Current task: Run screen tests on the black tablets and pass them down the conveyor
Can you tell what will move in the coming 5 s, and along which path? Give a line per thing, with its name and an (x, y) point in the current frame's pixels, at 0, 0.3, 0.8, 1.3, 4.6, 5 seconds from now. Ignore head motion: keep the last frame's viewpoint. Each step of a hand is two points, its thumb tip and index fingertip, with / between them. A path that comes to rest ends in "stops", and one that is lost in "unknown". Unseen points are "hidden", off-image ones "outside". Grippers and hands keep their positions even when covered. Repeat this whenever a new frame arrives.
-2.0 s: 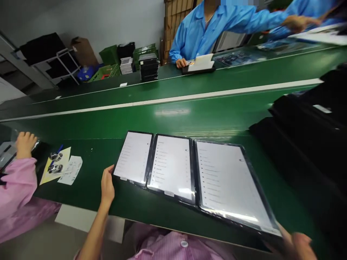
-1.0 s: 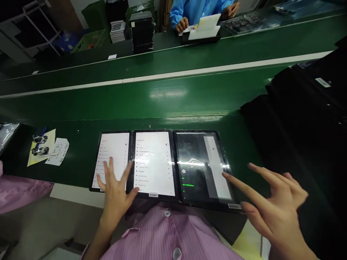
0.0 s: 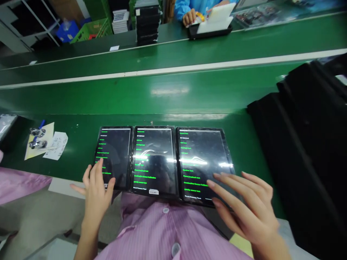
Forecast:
left hand: (112, 177)/(99, 160) (106, 173)/(93, 159) (103, 168)/(96, 153) (102, 170)/(89, 155) unknown
right hand: (217, 188)/(212, 180) (202, 189)/(196, 173) (210, 182)/(216, 166) (164, 176)/(163, 158) (240, 178)/(253, 162) (212, 176)/(208, 162)

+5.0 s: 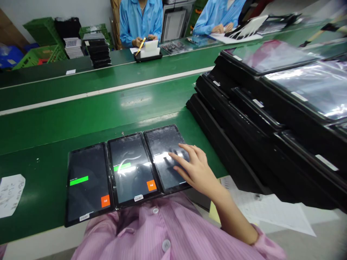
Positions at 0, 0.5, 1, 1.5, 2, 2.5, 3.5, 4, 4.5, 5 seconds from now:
right hand: (176, 164)/(171, 153) (164, 164)/(164, 148) (135, 156)/(129, 137) (146, 154)/(141, 135) (177, 164)/(171, 154) (182, 160)/(178, 148) (150, 163)/(143, 155) (176, 138)/(172, 130) (188, 145)/(179, 145) (186, 148)/(179, 152)

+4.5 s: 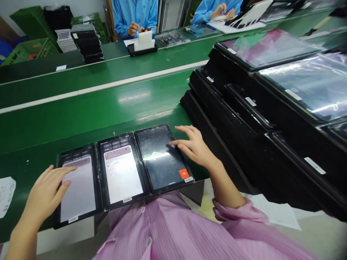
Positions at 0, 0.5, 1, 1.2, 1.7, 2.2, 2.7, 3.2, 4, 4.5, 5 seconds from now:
left hand: (68, 182)/(74, 170) (72, 175)/(76, 164) (69, 183)/(73, 171) (70, 180)/(74, 168) (88, 156)/(87, 144) (83, 148)/(86, 146) (85, 149)/(87, 146) (86, 149)/(87, 147) (93, 131)/(91, 146) (137, 129)/(130, 138) (128, 137)/(126, 132)
right hand: (177, 145)/(169, 144) (175, 148)/(169, 151) (175, 150)/(170, 154) (172, 144)/(164, 146) (144, 135)/(144, 126) (156, 141)/(155, 140) (132, 150)/(125, 135) (168, 134)/(165, 137) (181, 112)/(169, 117) (169, 117)/(161, 124) (178, 112)/(164, 125)

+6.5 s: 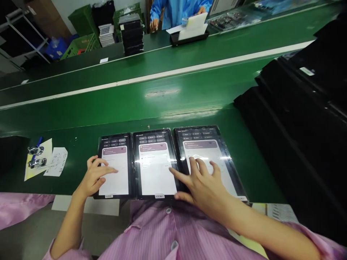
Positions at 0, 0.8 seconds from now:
left hand: (108, 177)/(118, 170) (94, 179)/(87, 158)
right hand: (170, 190)/(170, 166) (147, 209)/(141, 190)

